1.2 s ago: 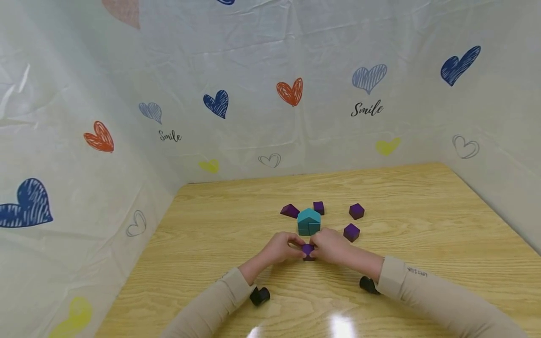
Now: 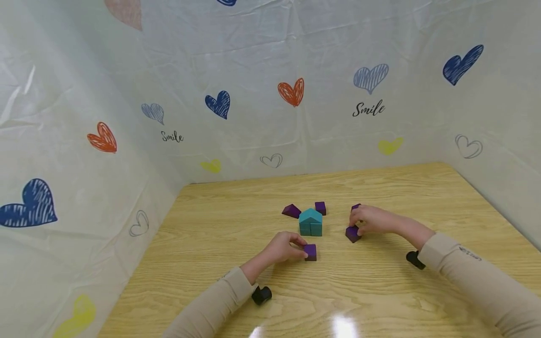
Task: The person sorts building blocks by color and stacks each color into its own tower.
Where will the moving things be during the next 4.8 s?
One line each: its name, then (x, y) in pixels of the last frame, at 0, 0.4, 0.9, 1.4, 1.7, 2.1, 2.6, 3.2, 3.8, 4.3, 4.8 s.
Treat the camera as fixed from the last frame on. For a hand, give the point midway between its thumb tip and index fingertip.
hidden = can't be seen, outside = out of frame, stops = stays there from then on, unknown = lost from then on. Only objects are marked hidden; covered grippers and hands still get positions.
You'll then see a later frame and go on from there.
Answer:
purple cube block: (353, 234) (353, 234) (350, 239) (342, 247) (333, 249) (326, 250) stops
right hand: (353, 233) (354, 234) (350, 239) (342, 248) (333, 250) (324, 251) (321, 253) (320, 253) (338, 214) (358, 211) (357, 212)

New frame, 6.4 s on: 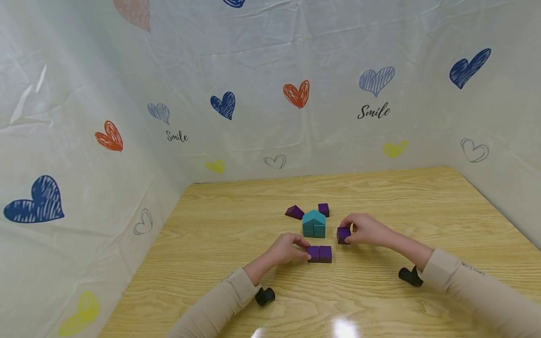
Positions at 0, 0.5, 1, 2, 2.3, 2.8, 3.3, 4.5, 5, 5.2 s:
purple cube block: (344, 236) (337, 239) (331, 242) (326, 246) stops
right hand: (343, 236) (335, 240) (329, 244) (324, 249) (324, 249) (326, 231) (329, 207) (330, 203) (333, 208) (329, 215)

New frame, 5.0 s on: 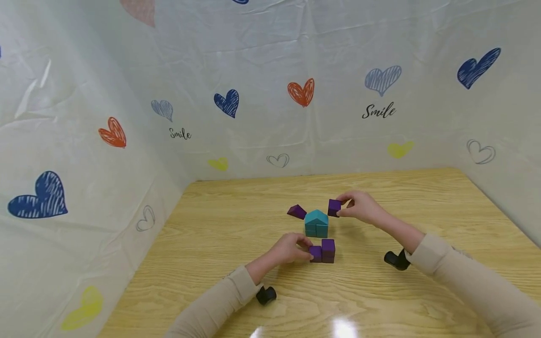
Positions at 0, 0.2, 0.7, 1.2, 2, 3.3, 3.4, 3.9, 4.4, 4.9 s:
purple cube block: (335, 207) (331, 215) (318, 232) (315, 243) (316, 246) stops
left hand: (311, 256) (311, 255) (310, 253) (309, 255) (310, 255) (311, 251) (312, 251) (287, 213) (293, 207) (296, 212)
right hand: (337, 208) (332, 215) (318, 235) (316, 246) (316, 251) (329, 252) stops

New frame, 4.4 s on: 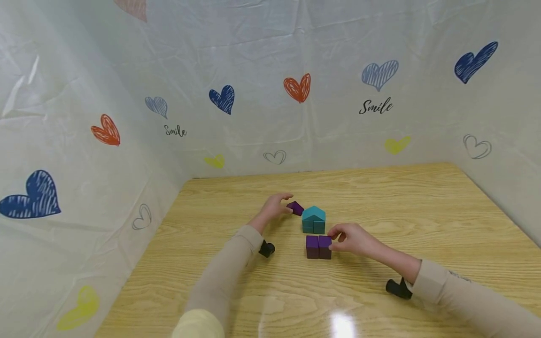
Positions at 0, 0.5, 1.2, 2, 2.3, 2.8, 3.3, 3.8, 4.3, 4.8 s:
purple triangular block: (295, 207) (296, 208) (289, 205) (295, 211) (304, 220) (317, 234) (320, 239) stops
left hand: (290, 204) (293, 209) (285, 206) (292, 215) (302, 223) (317, 237) (319, 242) (316, 243) (310, 243) (310, 245)

